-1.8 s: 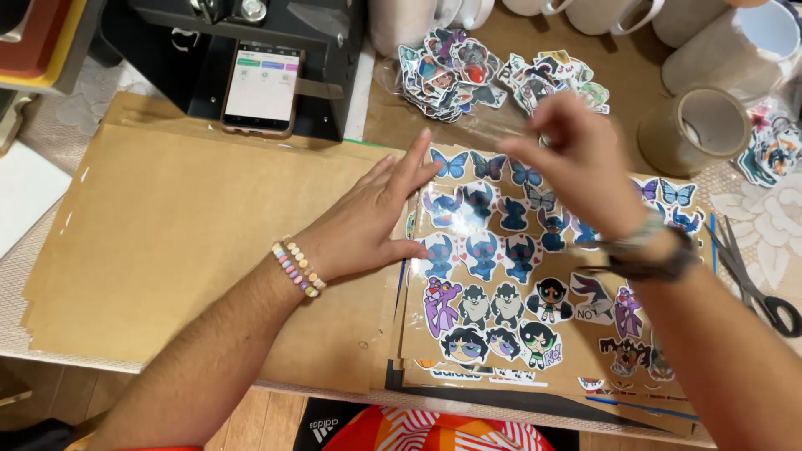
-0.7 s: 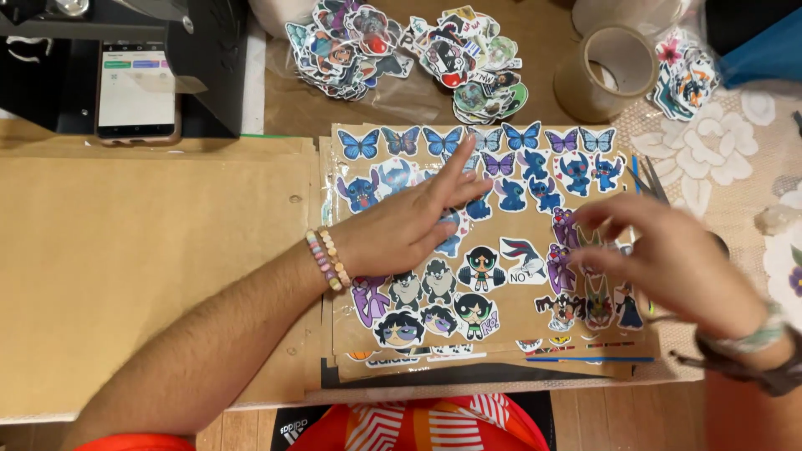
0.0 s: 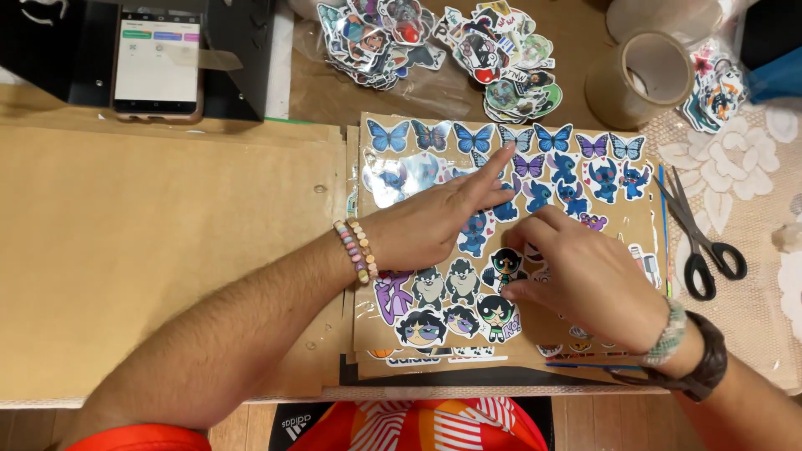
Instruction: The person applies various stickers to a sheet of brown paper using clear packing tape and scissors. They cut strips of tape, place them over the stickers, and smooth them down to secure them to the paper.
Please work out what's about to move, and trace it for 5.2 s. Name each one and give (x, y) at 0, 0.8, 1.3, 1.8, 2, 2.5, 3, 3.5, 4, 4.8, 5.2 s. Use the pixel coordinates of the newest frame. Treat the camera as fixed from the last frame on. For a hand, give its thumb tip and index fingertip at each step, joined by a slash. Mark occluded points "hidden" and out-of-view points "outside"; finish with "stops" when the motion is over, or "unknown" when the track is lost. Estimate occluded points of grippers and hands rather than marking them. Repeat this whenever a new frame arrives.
Buttercup with dumbbells sticker: (505, 268) (503, 271) (506, 276) (512, 239) (505, 238) stops
small strip of clear tape: hidden hidden hidden hidden hidden (415, 74) (419, 85) (411, 83) (407, 86) (414, 87) (434, 98)
left hand: (450, 224)/(508, 147) (442, 233)/(511, 153) (448, 234)/(513, 150) (443, 233)/(511, 148) (448, 231)/(511, 153) (393, 213)/(407, 76) (379, 200)/(413, 84) (372, 182)/(410, 82) (379, 204)/(400, 92) (376, 215)/(405, 91) (373, 196)/(430, 94)
right hand: (507, 297)/(513, 250) (505, 267)/(511, 271) (509, 274)/(513, 271) (510, 240)/(517, 239) (500, 242)/(521, 233) (638, 212)/(657, 205) (630, 241)/(641, 230) (616, 229)/(621, 218) (560, 221)/(573, 178) (568, 211)/(571, 177) (558, 212)/(576, 182)

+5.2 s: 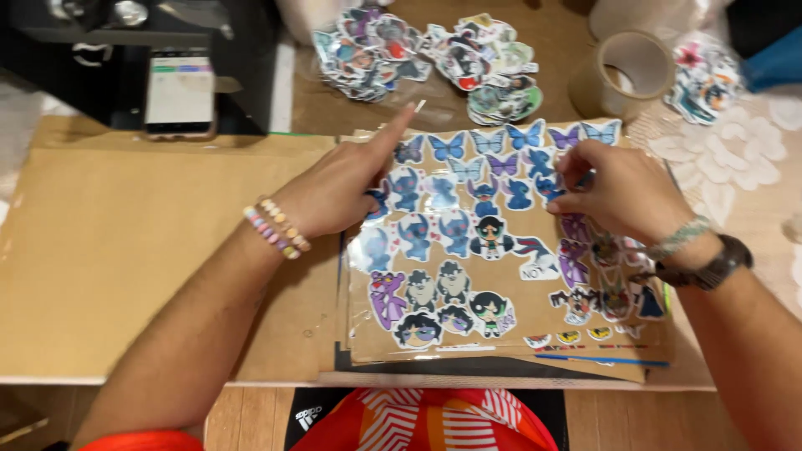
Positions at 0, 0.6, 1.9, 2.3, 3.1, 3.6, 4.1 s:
small strip of clear tape: (419, 106) (421, 138) (373, 87) hidden hidden hidden hidden
left hand: (368, 200)/(414, 104) (366, 208)/(420, 140) (355, 151)/(363, 91) (396, 264)/(395, 129) (386, 276)/(396, 128) (368, 220)/(354, 91) (364, 160)/(316, 45)
right hand: (549, 208)/(565, 178) (551, 208)/(580, 195) (620, 213)/(616, 201) (629, 201)/(626, 206) (590, 211)/(611, 137) (608, 222)/(656, 151) (609, 215)/(660, 154)

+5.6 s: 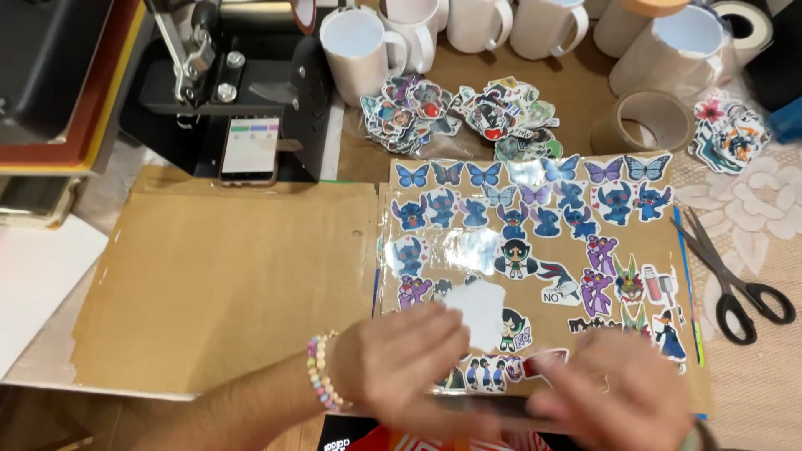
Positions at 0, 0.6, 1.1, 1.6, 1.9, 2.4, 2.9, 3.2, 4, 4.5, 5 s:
blue Stitch sticker with hearts: (475, 313) (491, 352) (461, 356) (457, 249) (452, 250) stops
black-handled scissors: (724, 282) (724, 282) (724, 282) (724, 282) (724, 282) (724, 282) (724, 282) (724, 282) (724, 282) (724, 282) (732, 255)
small strip of clear tape: hidden hidden hidden hidden hidden hidden hidden hidden (455, 258) (448, 249) (442, 241)
left hand: (499, 443)/(465, 346) (479, 413)/(484, 388) (433, 386)/(436, 371) (416, 238)/(382, 168) (413, 257)/(409, 183) (455, 294)/(461, 226) (433, 278)/(443, 218) (434, 292)/(441, 216) (461, 268)/(474, 258) (445, 301)/(458, 252) (426, 257)/(435, 241)
right hand: (532, 389)/(544, 356) (495, 414)/(506, 366) (476, 368)/(470, 346) (477, 248)/(478, 224) (469, 245)/(473, 206) (470, 246)/(471, 207) (704, 289)/(735, 254) (618, 358)/(641, 302) (634, 302)/(641, 288) (624, 326)/(624, 257) (767, 278)/(738, 239)

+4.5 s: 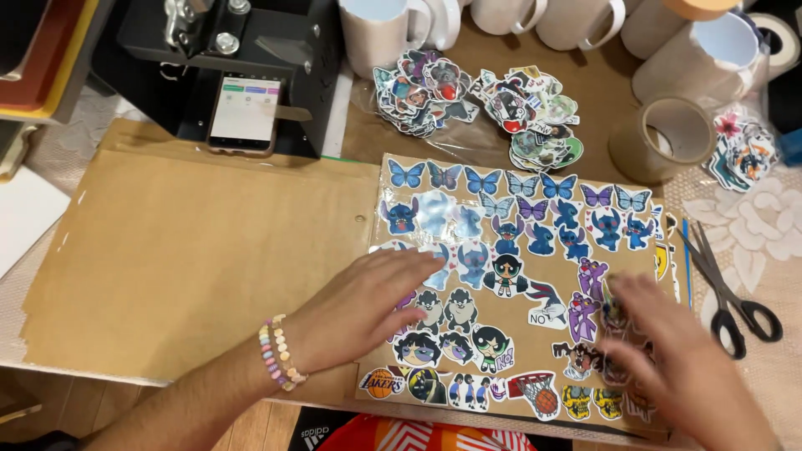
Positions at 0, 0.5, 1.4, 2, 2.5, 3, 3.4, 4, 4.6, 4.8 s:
black-handled scissors: (724, 297) (719, 286) (589, 332) (598, 308) (540, 353) (548, 330) (553, 317) (720, 289) (725, 292) (727, 293)
small strip of clear tape: (434, 268) (429, 258) (535, 314) (516, 302) (534, 299) (529, 300) hidden hidden hidden hidden
black and white cartoon sticker: hidden hidden hidden hidden hidden hidden hidden (538, 86) (513, 101) (515, 95)
left hand: (426, 317)/(444, 265) (409, 274)/(421, 258) (518, 325)/(536, 311) (500, 306)/(504, 298) (520, 300)/(525, 289) (504, 314)/(508, 291) (547, 341)/(550, 288) (448, 249)/(438, 184) (424, 246)/(424, 195) (424, 248)/(424, 197)
right hand: (604, 352)/(613, 282) (749, 313)/(727, 272) (538, 329)/(554, 317) (532, 329)/(552, 294) (492, 391)/(518, 363) (503, 348)/(529, 335) (548, 316)/(558, 302) (745, 313)/(719, 286) (507, 129)/(512, 101) (515, 108)/(511, 89)

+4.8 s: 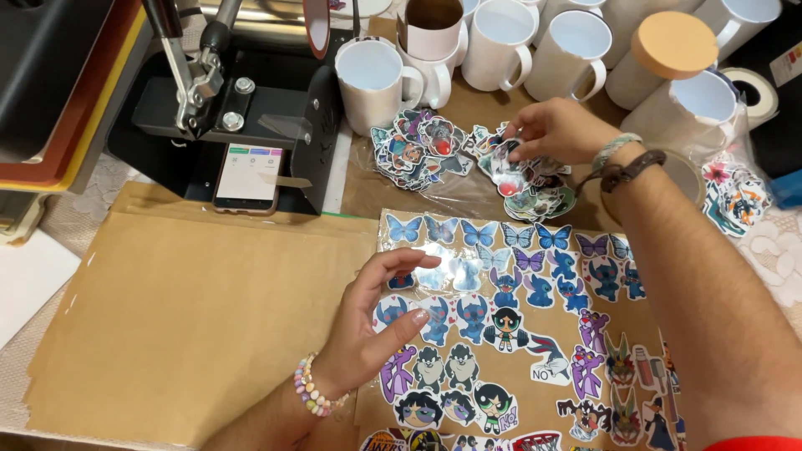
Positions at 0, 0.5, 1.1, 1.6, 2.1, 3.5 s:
black and white cartoon sticker: (508, 158) (582, 346) outside outside (757, 340) (634, 312)
left hand: (423, 312)/(422, 260) (464, 380)/(474, 322) outside outside/(495, 393) (476, 412)/(458, 280) (463, 389)/(454, 264)
right hand: (510, 160)/(506, 141) (583, 358)/(571, 333) outside/(583, 448) outside/(580, 445) (755, 335)/(757, 327) (631, 324)/(620, 313)

